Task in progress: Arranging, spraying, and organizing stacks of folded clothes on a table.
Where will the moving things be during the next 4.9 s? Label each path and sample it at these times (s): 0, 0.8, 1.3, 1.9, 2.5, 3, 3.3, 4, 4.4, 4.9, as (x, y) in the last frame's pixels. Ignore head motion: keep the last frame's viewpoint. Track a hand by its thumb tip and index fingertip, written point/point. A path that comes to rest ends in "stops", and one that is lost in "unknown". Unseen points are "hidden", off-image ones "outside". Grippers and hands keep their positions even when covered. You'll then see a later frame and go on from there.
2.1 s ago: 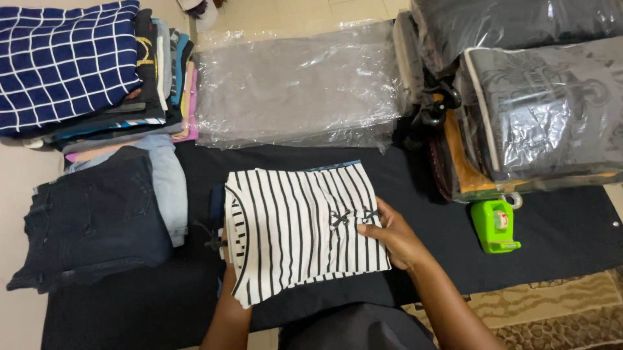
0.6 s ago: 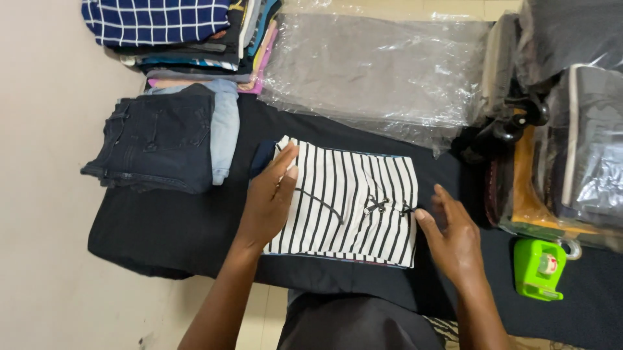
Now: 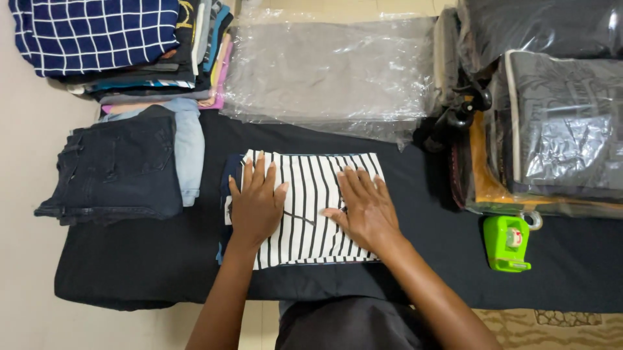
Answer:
black spray bottle: (453, 121) (453, 121) (453, 121) (453, 121) (453, 121) (453, 121) (453, 121) (453, 121) (453, 121) (430, 111)
left hand: (284, 184)/(272, 166) (256, 279)/(246, 257) (239, 268)/(238, 266) (248, 168)/(232, 157) (248, 162)/(238, 161) (291, 173)/(277, 159) (287, 177)/(272, 161) (296, 192)/(280, 173) (292, 191)/(276, 174) (275, 185)/(261, 168)
right hand: (324, 210)/(343, 171) (366, 264)/(367, 250) (376, 255)/(377, 255) (356, 192)/(365, 165) (345, 199)/(357, 172) (368, 150)/(373, 156) (364, 150)/(370, 142) (376, 193)/(392, 164) (453, 100)/(492, 67) (419, 97)/(429, 74)

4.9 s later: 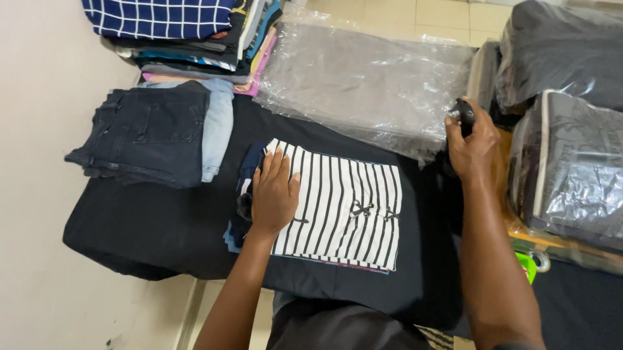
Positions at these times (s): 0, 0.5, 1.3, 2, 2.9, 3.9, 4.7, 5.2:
black spray bottle: (458, 136) (370, 167) (388, 181) (417, 214) (400, 260) (317, 254) (311, 213) (335, 261)
left hand: (296, 176)/(286, 158) (289, 175)/(278, 156) (286, 176)/(278, 158) (285, 175)/(277, 158) (283, 172)/(275, 156) (258, 238)/(256, 215) (268, 205)/(268, 188) (283, 201)/(282, 177)
right hand: (451, 119)/(465, 100) (336, 164)/(330, 149) (352, 178)/(350, 165) (386, 200)/(392, 181) (363, 239)/(367, 222) (276, 221)/(284, 207) (276, 162)/(282, 174) (311, 210)/(314, 207)

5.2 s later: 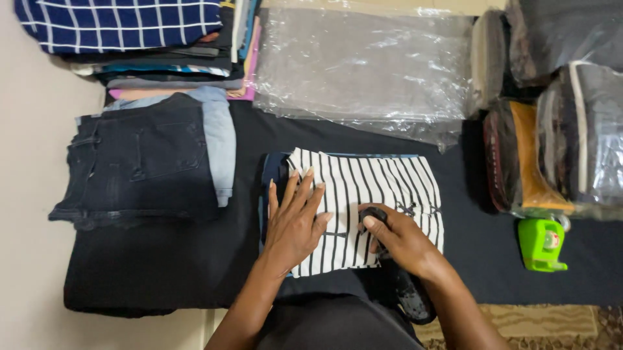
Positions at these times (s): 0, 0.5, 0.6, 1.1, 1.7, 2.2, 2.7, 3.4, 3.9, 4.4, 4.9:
black spray bottle: (398, 267) (436, 278) (436, 281) (446, 287) (471, 252) (456, 222) (452, 208) (500, 118) stops
left hand: (330, 213)/(320, 186) (318, 211)/(318, 182) (317, 211)/(318, 182) (331, 208)/(338, 180) (439, 230)/(426, 193) (446, 228)/(426, 190) (438, 176)/(426, 160) (436, 173)/(420, 155) (417, 164)/(410, 150) (337, 170)/(320, 153) (367, 220)/(355, 185)
right hand: (366, 219)/(360, 211) (426, 227)/(415, 210) (426, 229)/(420, 211) (439, 237)/(440, 213) (470, 209)/(467, 181) (455, 176)/(443, 168) (451, 165)/(441, 157) (533, 96)/(554, 81) (473, 151)/(505, 116) (395, 189)/(401, 165) (377, 226)/(390, 189)

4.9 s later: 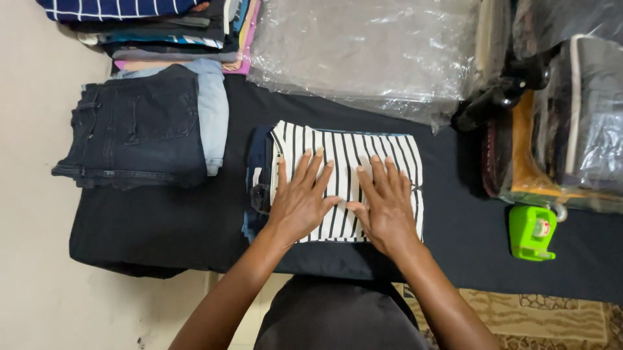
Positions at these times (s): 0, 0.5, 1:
left hand: (340, 197)/(330, 161) (311, 219)/(305, 185) (282, 244)/(281, 240)
right hand: (349, 202)/(365, 167) (369, 237)/(380, 202) (371, 241)/(371, 235)

